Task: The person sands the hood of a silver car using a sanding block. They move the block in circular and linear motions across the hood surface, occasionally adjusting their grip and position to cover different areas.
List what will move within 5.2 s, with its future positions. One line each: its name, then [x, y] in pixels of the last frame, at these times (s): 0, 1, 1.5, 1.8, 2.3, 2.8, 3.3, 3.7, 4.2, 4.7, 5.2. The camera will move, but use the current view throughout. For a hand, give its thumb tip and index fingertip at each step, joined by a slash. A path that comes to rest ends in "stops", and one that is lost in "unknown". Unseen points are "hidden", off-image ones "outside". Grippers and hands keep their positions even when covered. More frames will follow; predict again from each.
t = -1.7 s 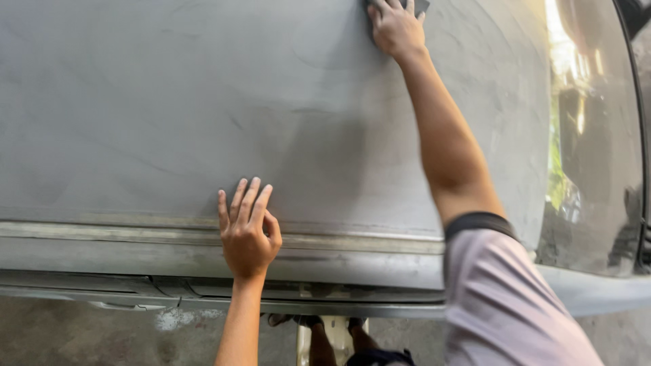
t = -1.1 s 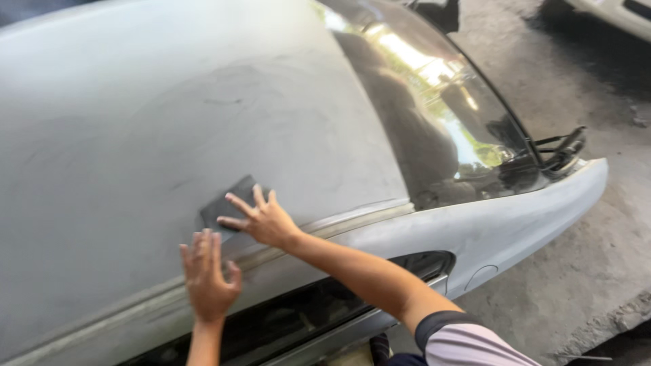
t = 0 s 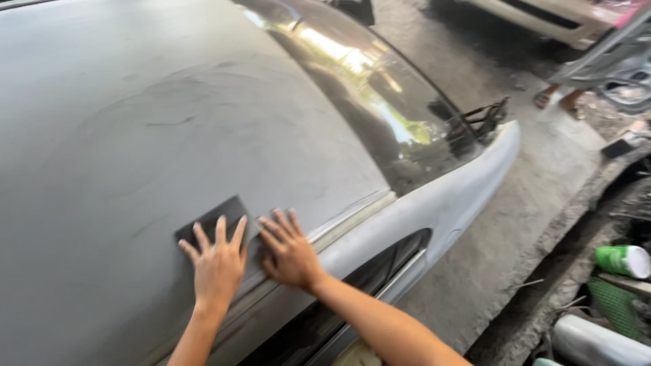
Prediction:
dark gray sandpaper pad: [214, 230] [92, 160] [187, 182] outside [56, 156] [192, 168] [102, 233] [21, 179] [124, 142] [158, 200] [29, 236]
left hand: [245, 245]/[240, 218] [137, 156]/[128, 138] [213, 204]/[216, 180] [36, 208]/[26, 191] [102, 140]/[95, 125] [218, 189]/[219, 166] [150, 248]/[144, 220] [66, 161]/[55, 149] [167, 148]/[155, 130] [192, 216]/[190, 195] [72, 239]/[69, 215]
right hand: [267, 255]/[260, 227] [261, 256]/[245, 229] [261, 257]/[245, 230] [264, 257]/[247, 231] stops

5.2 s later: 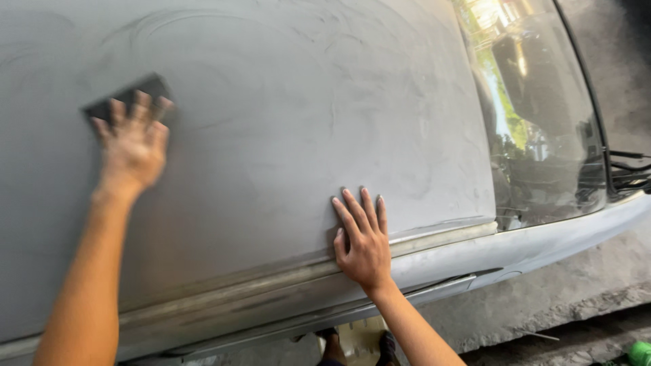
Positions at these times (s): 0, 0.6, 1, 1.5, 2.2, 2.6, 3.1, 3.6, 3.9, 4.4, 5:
dark gray sandpaper pad: [128, 108] [77, 82] [310, 74] [151, 111] [226, 111] [121, 54] [316, 64] [264, 126] [240, 30] [286, 125] [189, 111]
left hand: [164, 126]/[166, 98] [115, 79]/[113, 62] [323, 100]/[330, 81] [195, 122]/[191, 99] [266, 138]/[266, 105] [165, 47]/[153, 29] [342, 89]/[346, 69] [293, 159]/[297, 133] [288, 37]/[275, 18] [309, 158]/[318, 138] [221, 133]/[223, 105]

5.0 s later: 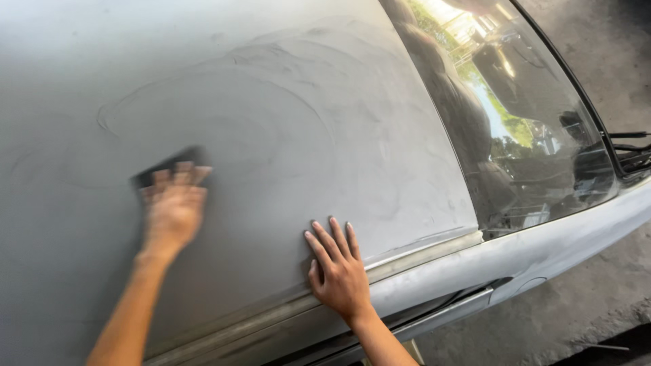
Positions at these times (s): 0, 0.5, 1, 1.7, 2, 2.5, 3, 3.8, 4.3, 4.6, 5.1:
dark gray sandpaper pad: [171, 175] [90, 136] [296, 135] [274, 135] [80, 147] [260, 195] [287, 230] [278, 227] [280, 235] [280, 239] [280, 243]
left hand: [201, 189]/[201, 164] [121, 113]/[120, 113] [307, 157]/[316, 140] [295, 160]/[302, 138] [115, 132]/[108, 120] [283, 212]/[281, 194] [295, 253]/[301, 238] outside outside outside [191, 334]/[176, 319]
right hand: [318, 261]/[309, 230] [320, 259]/[311, 230] [322, 258]/[312, 230] [322, 258]/[313, 230] [322, 258]/[313, 230] [317, 254]/[317, 219] [302, 251]/[312, 221] [296, 246]/[288, 231] unknown

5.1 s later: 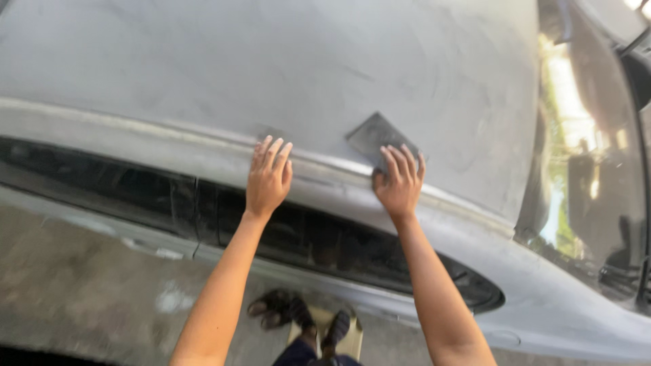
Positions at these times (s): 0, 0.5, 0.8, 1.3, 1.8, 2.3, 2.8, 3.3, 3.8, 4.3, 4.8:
dark gray sandpaper pad: [384, 144] [408, 141] [440, 102] [291, 11] [298, 56] [400, 24] outside [280, 46] [423, 54] [444, 29] outside
left hand: [289, 161]/[289, 143] [287, 126]/[287, 108] [291, 131]/[292, 114] [288, 142]/[291, 124] [285, 147]/[289, 130] [287, 146]/[292, 130] [287, 147]/[291, 132] [287, 147]/[292, 133] [289, 151]/[294, 136] [280, 147]/[286, 131] [281, 144]/[286, 128]
right hand: [384, 171]/[384, 149] [407, 164]/[407, 130] [443, 115]/[440, 90] [296, 26]/[275, 4] [305, 72]/[287, 52] [377, 34]/[383, 11] [323, 9]/outside [299, 61]/[275, 48] [425, 73]/[409, 48] [430, 42]/[424, 18] [313, 14]/outside

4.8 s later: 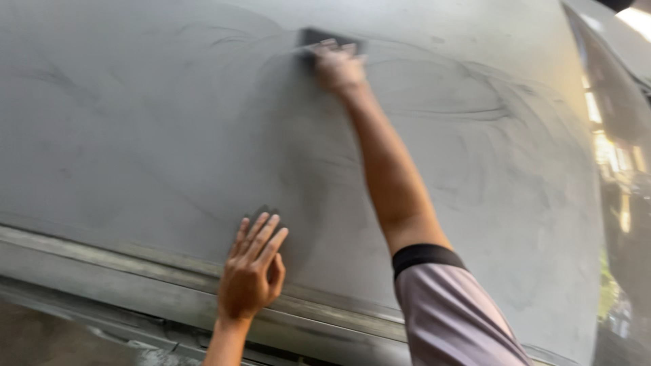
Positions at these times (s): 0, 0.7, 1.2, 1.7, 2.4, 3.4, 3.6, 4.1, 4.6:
dark gray sandpaper pad: [331, 47] [370, 44] [336, 64] [365, 147] [381, 160] [496, 88] [539, 145] [543, 111] [486, 103]
left hand: [278, 250]/[285, 228] [280, 251]/[289, 230] [278, 252]/[287, 232] [288, 237]/[290, 211] [315, 230]/[317, 204] [276, 241]/[283, 223] [280, 240]/[289, 221] [265, 233]/[274, 216] [245, 238]/[255, 222]
right hand: [317, 69]/[312, 47] [348, 63]/[346, 34] [322, 82]/[314, 54] [357, 172]/[345, 141] [372, 187]/[360, 156] [474, 101]/[467, 78] [516, 150]/[516, 126] [515, 113]/[518, 91] [482, 125]/[476, 99]

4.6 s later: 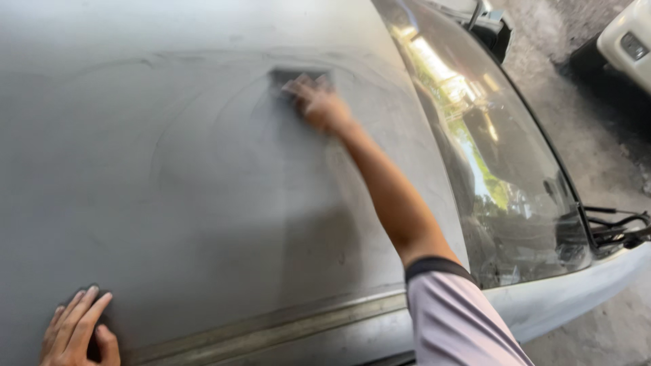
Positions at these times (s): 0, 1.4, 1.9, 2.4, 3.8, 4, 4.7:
dark gray sandpaper pad: [300, 84] [375, 82] [317, 114] [359, 171] [339, 141] [366, 82] [376, 84]
right hand: [307, 105]/[291, 84] [356, 87]/[358, 66] [316, 134]/[303, 110] [360, 197]/[351, 171] [325, 162]/[311, 132] [342, 83]/[340, 56] [355, 85]/[354, 60]

